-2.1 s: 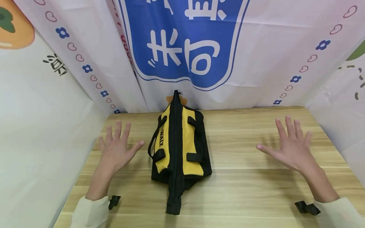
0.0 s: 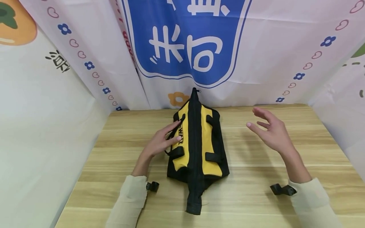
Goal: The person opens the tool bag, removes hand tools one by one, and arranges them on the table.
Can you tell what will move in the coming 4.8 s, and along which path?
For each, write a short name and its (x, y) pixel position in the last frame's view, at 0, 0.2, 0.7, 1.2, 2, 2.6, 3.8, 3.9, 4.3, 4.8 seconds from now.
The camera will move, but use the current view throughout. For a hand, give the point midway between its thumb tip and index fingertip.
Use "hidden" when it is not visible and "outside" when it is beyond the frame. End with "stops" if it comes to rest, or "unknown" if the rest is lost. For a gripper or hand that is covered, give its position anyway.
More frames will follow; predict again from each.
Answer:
yellow and black tool bag: (197, 145) (202, 146) (212, 148) stops
left hand: (176, 129) (181, 129) (191, 131) (191, 121) (200, 98) (202, 92) stops
right hand: (245, 116) (242, 116) (238, 112) (228, 105) (216, 96) (211, 93) (209, 91) stops

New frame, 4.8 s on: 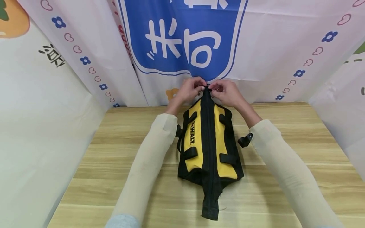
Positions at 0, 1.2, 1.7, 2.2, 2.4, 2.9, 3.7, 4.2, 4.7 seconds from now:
left hand: (200, 87) (197, 86) (197, 86) (198, 86) (198, 86) (198, 86) (198, 97) (196, 113) (204, 119)
right hand: (206, 91) (210, 121) (212, 137) (214, 158) (215, 166) (214, 179) (216, 162) (213, 138) (206, 126)

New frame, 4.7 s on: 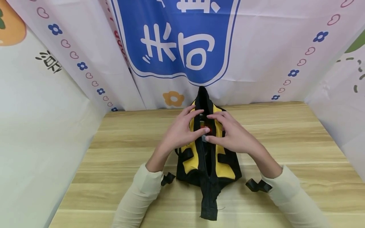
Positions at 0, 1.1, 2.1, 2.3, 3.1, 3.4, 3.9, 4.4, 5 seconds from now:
left hand: (200, 120) (177, 127) (156, 126) (154, 125) (161, 122) (164, 121) stops
right hand: (202, 127) (223, 130) (240, 125) (240, 124) (230, 120) (227, 117) (207, 116) (196, 123) (197, 130)

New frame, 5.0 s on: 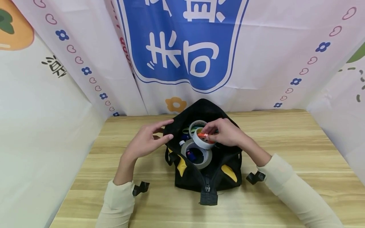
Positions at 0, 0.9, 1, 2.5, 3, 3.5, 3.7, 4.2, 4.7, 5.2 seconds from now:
thin red tape roll: (205, 137) (234, 110) (241, 110) (286, 123) (282, 128) stops
right hand: (200, 136) (235, 106) (244, 105) (286, 119) unknown

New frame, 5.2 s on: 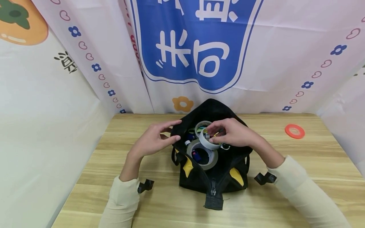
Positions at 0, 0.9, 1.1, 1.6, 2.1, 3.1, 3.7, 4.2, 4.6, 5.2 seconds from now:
white tape roll with yellow core: (210, 139) (208, 137) (207, 132) (224, 107) (250, 97) (272, 106) (273, 114) (272, 119) stops
right hand: (204, 136) (201, 140) (202, 136) (223, 113) (247, 102) (266, 111) (265, 117) (262, 121) (261, 122) (252, 111)

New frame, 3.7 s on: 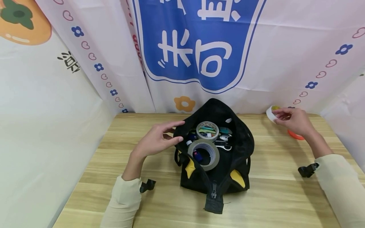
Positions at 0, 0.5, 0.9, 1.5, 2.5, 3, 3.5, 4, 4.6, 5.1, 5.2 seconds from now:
large clear packing tape roll: (204, 155) (204, 155) (204, 155) (204, 155) (204, 155) (204, 155) (204, 155) (204, 155) (203, 154) (205, 145) (207, 141)
right hand: (268, 117) (265, 122) (264, 123) (254, 112) (217, 114) (199, 127) (197, 137) (197, 142) (198, 141) (205, 131) (208, 127)

